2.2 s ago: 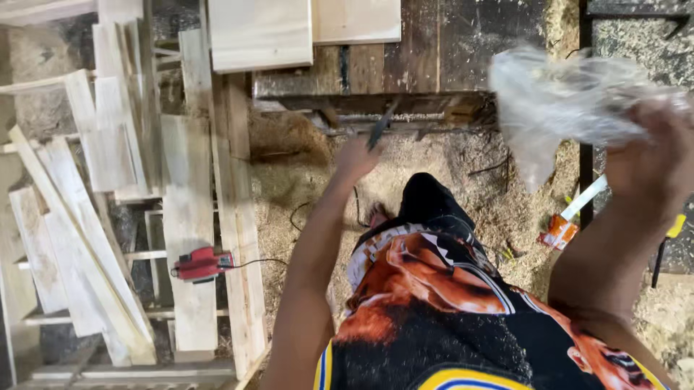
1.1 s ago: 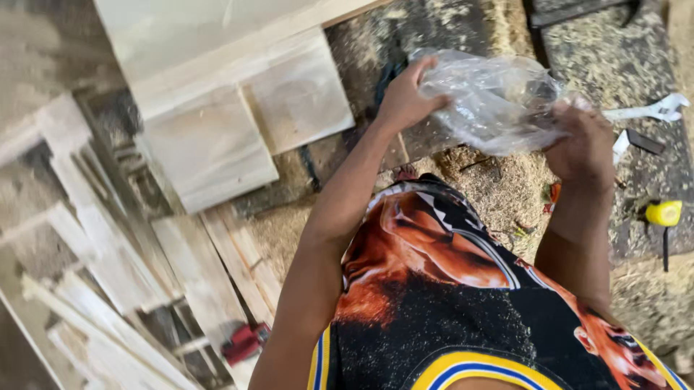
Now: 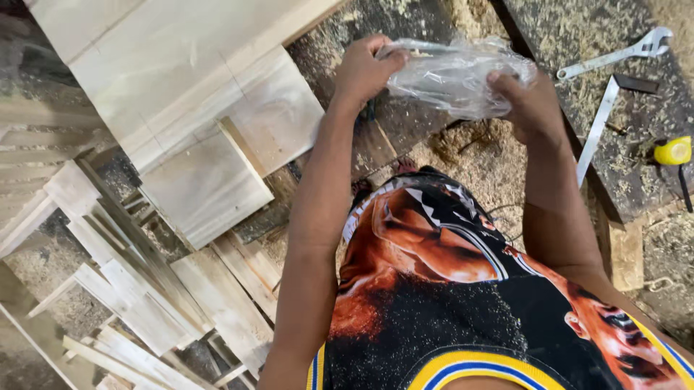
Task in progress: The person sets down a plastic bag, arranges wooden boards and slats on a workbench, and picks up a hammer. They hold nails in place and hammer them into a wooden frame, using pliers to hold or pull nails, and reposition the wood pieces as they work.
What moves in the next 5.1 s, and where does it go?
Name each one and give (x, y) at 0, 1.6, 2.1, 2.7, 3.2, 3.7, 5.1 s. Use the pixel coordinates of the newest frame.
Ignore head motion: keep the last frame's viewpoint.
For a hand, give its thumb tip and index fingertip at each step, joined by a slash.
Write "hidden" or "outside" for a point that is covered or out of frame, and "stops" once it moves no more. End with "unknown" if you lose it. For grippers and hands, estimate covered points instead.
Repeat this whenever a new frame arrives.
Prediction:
clear plastic bag of nails: (455, 78) (450, 15) (427, 87) (428, 90) (412, 98) (409, 103) (407, 107)
left hand: (408, 63)/(396, 60) outside (374, 88)/(371, 83) (387, 78)/(391, 78) (351, 60)/(370, 57) (367, 91)/(379, 86) (372, 68)/(372, 70)
right hand: (490, 80)/(494, 68) outside (473, 71)/(474, 73) (476, 78)/(474, 81) (452, 103)/(445, 88) (452, 87)/(444, 85) (450, 94)/(450, 99)

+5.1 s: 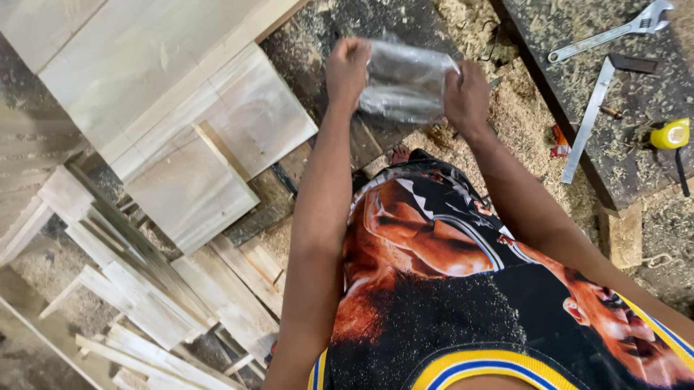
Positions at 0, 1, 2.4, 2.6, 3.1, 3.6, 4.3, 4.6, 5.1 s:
clear plastic bag of nails: (406, 81) (368, 75) (327, 143) stops
small square wooden board: (192, 190) (192, 190) (150, 234) (143, 240) (164, 224) (156, 228) (166, 218) (166, 222) (169, 216)
left hand: (368, 43)/(369, 44) (368, 98)/(351, 77) (181, 216)/(177, 222) (180, 223)/(169, 232) (186, 231)/(193, 235) (188, 231)/(208, 228) (192, 234)/(200, 233) (176, 239)/(187, 240) (189, 227)/(171, 229)
right hand: (449, 66)/(450, 72) (382, 45)/(375, 36) (376, 63)/(385, 56) (376, 68)/(379, 46) (388, 55)/(393, 54) (400, 61)/(391, 46) (405, 81)/(406, 72) (336, 129)/(328, 105) (257, 170)/(262, 170)

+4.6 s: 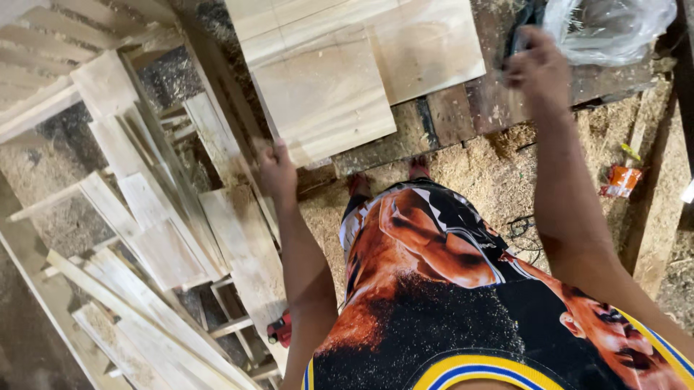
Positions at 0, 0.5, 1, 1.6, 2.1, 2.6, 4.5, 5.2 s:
small square wooden board: (323, 97) (323, 95) (333, 146) (339, 140) (383, 134) (389, 105) (389, 111) (389, 111)
small bunch of nails: hidden (414, 86) (396, 138) (420, 129) (445, 119) (477, 130) hidden hidden
left hand: (279, 140)/(276, 151) (295, 132)/(266, 133) (316, 180)/(309, 183) (305, 161)/(289, 146) (341, 153)/(330, 139) (349, 137)/(327, 120) (407, 175)/(389, 170) (406, 214)/(406, 217)
right hand: (521, 58)/(522, 31) (410, 83)/(411, 86) (394, 139)/(398, 137) (412, 131)/(412, 136) (438, 124)/(442, 127) (489, 103)/(485, 109) (543, 100)/(539, 100) (418, 225)/(420, 216)

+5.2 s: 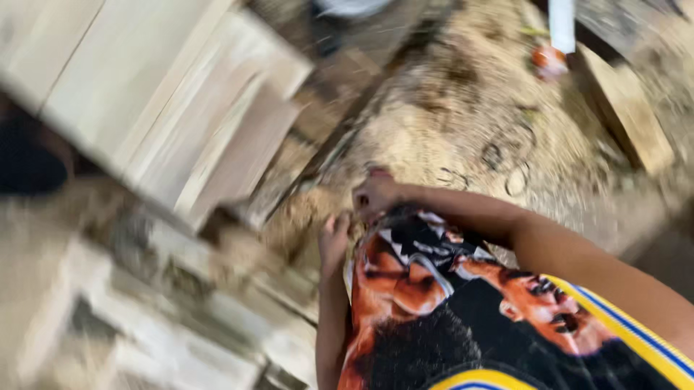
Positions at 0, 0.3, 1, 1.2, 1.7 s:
left hand: (348, 212)/(352, 213) (385, 214)/(382, 222) outside outside outside
right hand: (361, 214)/(360, 206) (391, 223)/(392, 216) (520, 157)/(509, 160) (520, 145)/(513, 149) (526, 159)/(528, 170)

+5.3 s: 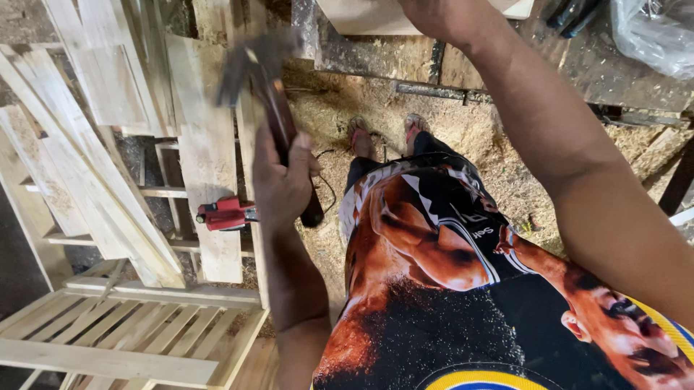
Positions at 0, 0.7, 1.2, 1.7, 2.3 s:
claw hammer with dark handle: (278, 114) (317, 22) (305, 18) (305, 23) (320, 16)
left hand: (304, 143)/(295, 124) (331, 51)/(302, 48) (331, 38)/(302, 30) (317, 54)/(293, 36) (319, 60)/(304, 50)

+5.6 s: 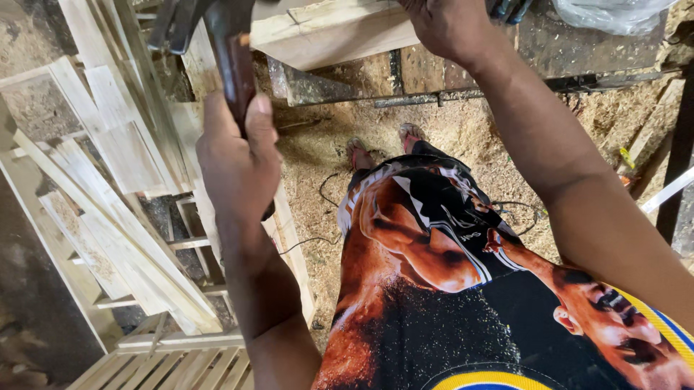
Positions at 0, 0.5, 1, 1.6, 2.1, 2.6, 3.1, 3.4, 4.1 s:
small square wooden board: hidden hidden (355, 38) (355, 38) (319, 43) (344, 35) (350, 49) (344, 45) (316, 42)
claw hammer with dark handle: (235, 70) (312, 32) (331, 40) (310, 38) (342, 47) (318, 39) (325, 41) (298, 44) (205, 72)
small bunch of nails: hidden hidden hidden (386, 7) (387, 6) (389, 5) (392, 30) (390, 24) hidden
left hand: (262, 98)/(256, 104) (327, 66)/(304, 68) (342, 75)/(312, 71) (342, 62)/(316, 62) (345, 83)/(321, 79) (328, 78)/(304, 77) (335, 79)/(311, 80) (346, 85)/(309, 76) (234, 113)/(218, 106)

